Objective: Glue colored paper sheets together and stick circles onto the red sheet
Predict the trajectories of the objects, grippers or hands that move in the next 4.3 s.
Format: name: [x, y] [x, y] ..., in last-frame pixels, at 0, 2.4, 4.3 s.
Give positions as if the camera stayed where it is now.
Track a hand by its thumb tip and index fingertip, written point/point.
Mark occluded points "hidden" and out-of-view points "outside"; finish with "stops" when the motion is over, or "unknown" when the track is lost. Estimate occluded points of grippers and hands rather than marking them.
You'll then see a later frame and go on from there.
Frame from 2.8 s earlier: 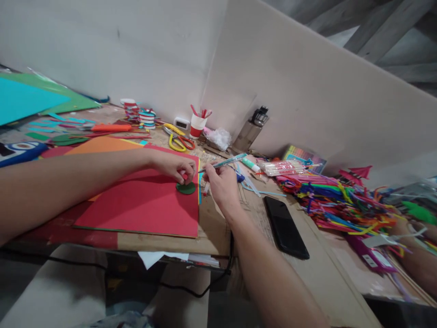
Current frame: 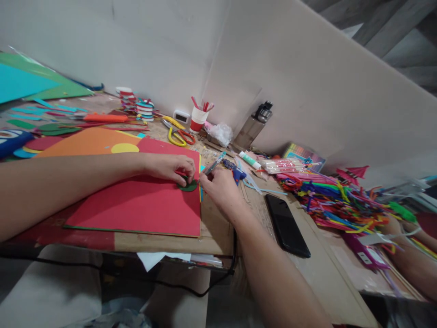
light blue pen: [212, 167] [172, 197] [201, 133]
green paper circle: [188, 185] [179, 204] [155, 175]
yellow paper circle: [125, 149] [115, 150] [119, 134]
left hand: [187, 184]/[187, 185] [126, 151]/[127, 145] [148, 142]/[148, 147]
right hand: [202, 174]/[204, 184] [177, 214]/[175, 195] [193, 143]/[188, 151]

